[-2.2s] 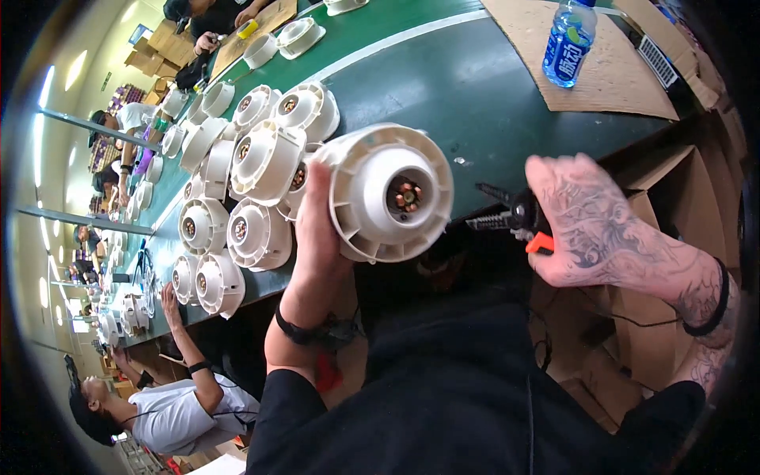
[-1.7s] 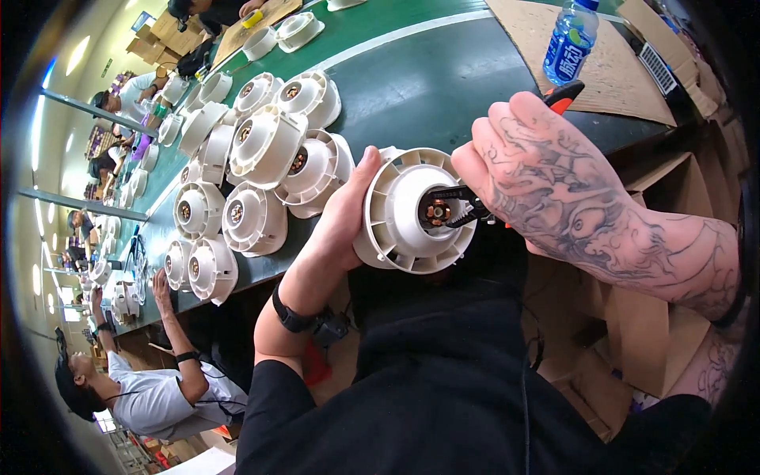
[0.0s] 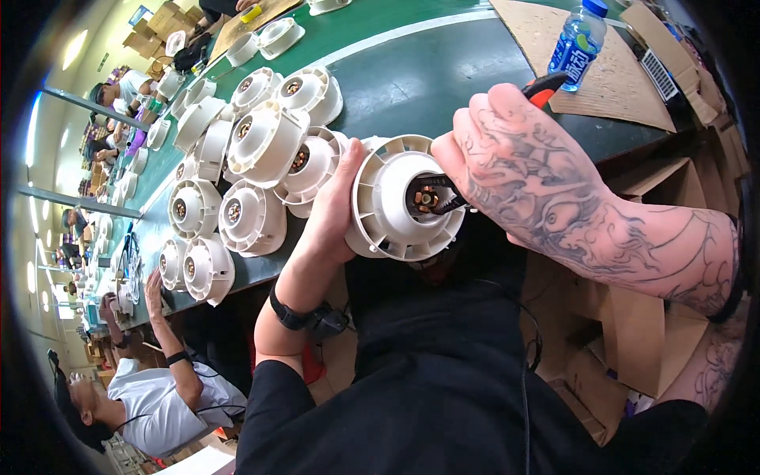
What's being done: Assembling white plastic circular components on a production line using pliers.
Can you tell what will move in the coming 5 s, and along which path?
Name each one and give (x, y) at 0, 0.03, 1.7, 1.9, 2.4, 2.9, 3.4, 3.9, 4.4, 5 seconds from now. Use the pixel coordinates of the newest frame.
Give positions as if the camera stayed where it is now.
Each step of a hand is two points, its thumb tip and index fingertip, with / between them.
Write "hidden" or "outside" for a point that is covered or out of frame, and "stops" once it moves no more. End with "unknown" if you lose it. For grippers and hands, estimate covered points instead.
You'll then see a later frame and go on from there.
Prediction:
orange-handled pliers: (465, 188) (461, 188) (513, 281) (574, 248) (543, 284) (530, 246) (501, 132) (334, 23) (319, 30) (361, 35)
white round plastic housing: (406, 198) (401, 199) (402, 220) (277, 174) (243, 307) (147, 213) (179, 204) (130, 257) stops
white round plastic housing: hidden hidden hidden hidden (291, 14) (291, 14) (291, 14) (291, 14) (291, 14) outside
left hand: (351, 141)/(392, 150) (351, 141)/(392, 151) (375, 262)/(370, 200) (229, 211)/(250, 186) (218, 240)/(278, 194) (122, 224)/(138, 209) (168, 206)/(170, 198) (152, 233)/(160, 234) (159, 249)/(176, 240) (294, 302)/(319, 285)
right hand: (511, 170)/(492, 147) (508, 170)/(489, 148) (515, 321)/(508, 290) (567, 285)/(571, 262) (531, 310)/(530, 279) (525, 282)/(528, 241) (495, 169)/(493, 125) (327, 36)/(326, 17) (324, 34)/(316, 24) (367, 35)/(366, 22)

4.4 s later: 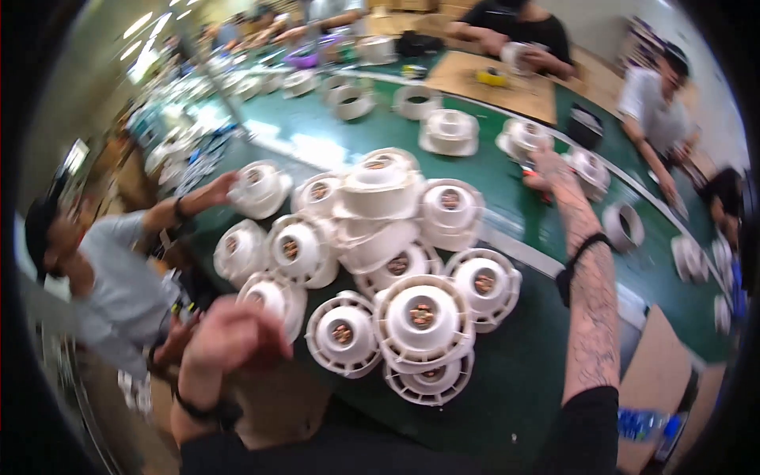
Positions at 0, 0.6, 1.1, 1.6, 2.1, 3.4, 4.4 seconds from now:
orange-handled pliers: (532, 178) (558, 232) (574, 342) (622, 391) (590, 302) (594, 335) (594, 335)
white round plastic housing: (524, 140) (584, 201) (571, 287) (532, 372) (509, 415) (520, 424) (520, 424)
white round plastic housing: (346, 334) (346, 334) (346, 334) (346, 334) (346, 334) (346, 334) (346, 350)
left hand: (249, 326)/(272, 323) (344, 457)/(368, 456) (470, 418)/(499, 375) (472, 394)/(472, 341) (468, 429)/(475, 368) (385, 395)/(371, 380) (331, 392)/(315, 397)
right hand: (531, 184)/(532, 163) (559, 235)/(568, 216) (558, 346)/(571, 304) (575, 383)/(608, 364) (581, 300)/(585, 290) (568, 339)/(584, 300) (681, 419)/(688, 421)

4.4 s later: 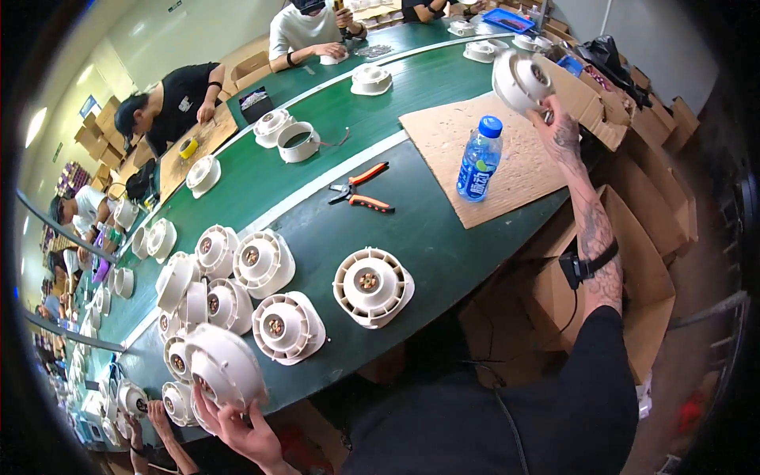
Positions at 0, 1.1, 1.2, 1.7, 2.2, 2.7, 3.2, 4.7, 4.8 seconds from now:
white round plastic housing: (522, 83) (503, 99) stops
white round plastic housing: (226, 368) (573, 120) (556, 122) (537, 130) (538, 127) stops
white round plastic housing: (175, 283) (175, 283) (175, 283) (170, 269) (403, 213) (606, 124) (565, 153) (573, 156) (573, 156)
white round plastic housing: hidden hidden hidden hidden (157, 288) (207, 249) (182, 259) (500, 95) (492, 105)
white round plastic housing: (194, 306) (194, 306) (194, 306) (194, 306) (194, 306) (194, 306) (194, 306) (206, 287) (204, 291)
left hand: (250, 399)/(241, 408) (234, 239)/(205, 203) (168, 296)/(144, 286) (174, 295)/(160, 290) (383, 274)/(375, 234) (213, 257)/(208, 255) (180, 262)/(173, 261) (216, 322)/(194, 294) (218, 321)/(196, 295)
right hand: (529, 115)/(541, 106) (567, 156)/(583, 121) (554, 143)/(567, 123) (532, 135)/(543, 112) (446, 259)/(444, 193) (611, 155)/(629, 139) (558, 162)/(578, 148) (501, 103)/(511, 91) (496, 112)/(505, 100)

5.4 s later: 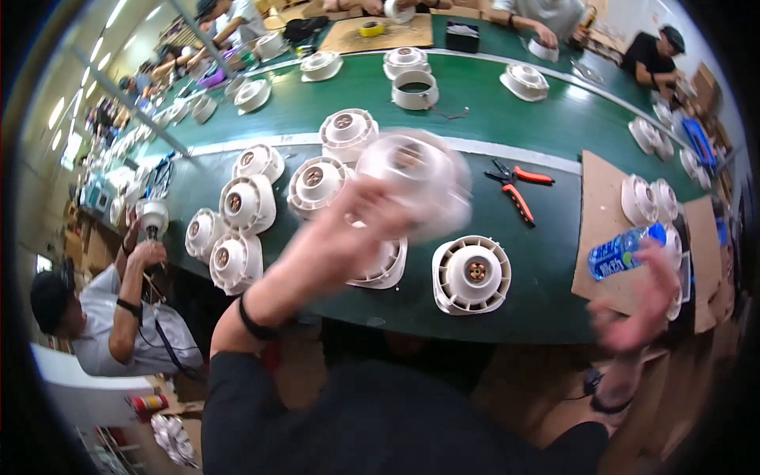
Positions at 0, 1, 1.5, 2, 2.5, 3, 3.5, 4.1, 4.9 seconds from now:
white round plastic housing: (413, 184) (641, 288) (649, 259) stops
white round plastic housing: (380, 261) (380, 261) (380, 261) (362, 241) (434, 276) (670, 210) (661, 199) stops
white round plastic housing: (319, 186) (319, 186) (314, 188) (298, 220) (312, 223) (305, 224) (354, 232) (616, 278) (674, 246)
left hand: (385, 245)/(406, 217) (337, 270)/(335, 226) (313, 238)/(317, 218) (299, 248)/(296, 235) (308, 251)/(306, 244) (302, 253)/(298, 246) (334, 279)/(334, 277) (452, 266)/(452, 224) (336, 161)/(336, 153)
right hand: (594, 300)/(633, 269) (628, 308)/(648, 288) (633, 272)/(644, 269) (391, 291)/(390, 271) (457, 333)/(469, 323) (664, 238)/(673, 231) (661, 215)/(670, 206) (587, 321)/(606, 327) (665, 267)/(676, 275)

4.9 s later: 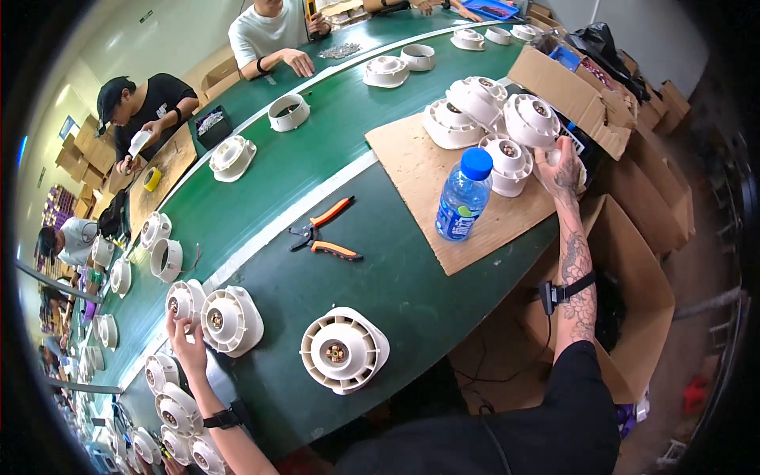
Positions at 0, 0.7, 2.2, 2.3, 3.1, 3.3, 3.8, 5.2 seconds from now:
white round plastic housing: (344, 349) (344, 349) (344, 349) (344, 349) (294, 342) stops
white round plastic housing: (185, 304) (385, 357) (503, 254) (503, 254) (503, 254) (503, 254) (520, 262) (509, 252)
white round plastic housing: (230, 321) (230, 321) (451, 342) (471, 328) (542, 156) (540, 162) (548, 195) (548, 195)
left hand: (197, 329)/(191, 323) (370, 402)/(387, 398) (381, 416)/(385, 415) (374, 406)/(375, 398) (277, 364)/(263, 333) (273, 366)/(256, 337) (274, 360)/(257, 333) (174, 242)/(167, 237)
right hand: (539, 147)/(557, 142) (429, 350)/(419, 301) (436, 388)/(481, 350) (449, 370)/(508, 327) (542, 164)/(562, 142) (544, 170)/(574, 143) (524, 251)/(557, 216) (344, 260)/(343, 209)

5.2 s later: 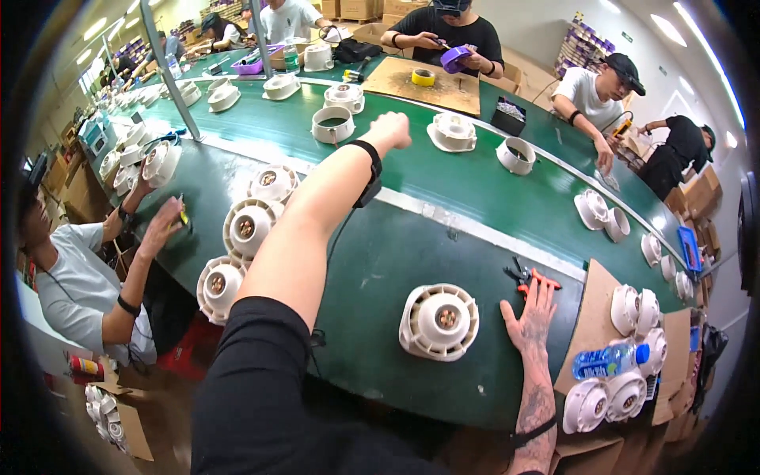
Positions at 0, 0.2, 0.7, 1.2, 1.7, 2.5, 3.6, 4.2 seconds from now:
orange-handled pliers: (527, 281) (527, 281) (527, 281) (527, 281) (513, 290) (480, 225) (503, 237) (448, 257)
white round plastic housing: (344, 97) (344, 97) (363, 96) (453, 200) (420, 224) (400, 235) (393, 229) (396, 237)
left hand: (401, 137)/(397, 125) (375, 110)/(370, 99) (367, 100)/(369, 94) (434, 202)/(449, 193) (398, 232)/(399, 225) (375, 218)/(379, 204) (374, 208)/(365, 190) (383, 214)/(377, 199)
right hand: (503, 306)/(538, 278) (509, 311)/(542, 284) (506, 310)/(539, 282) (509, 291)/(531, 265) (504, 291)/(527, 285) (480, 236)/(497, 227) (492, 255)/(495, 234) (466, 263)/(464, 232)

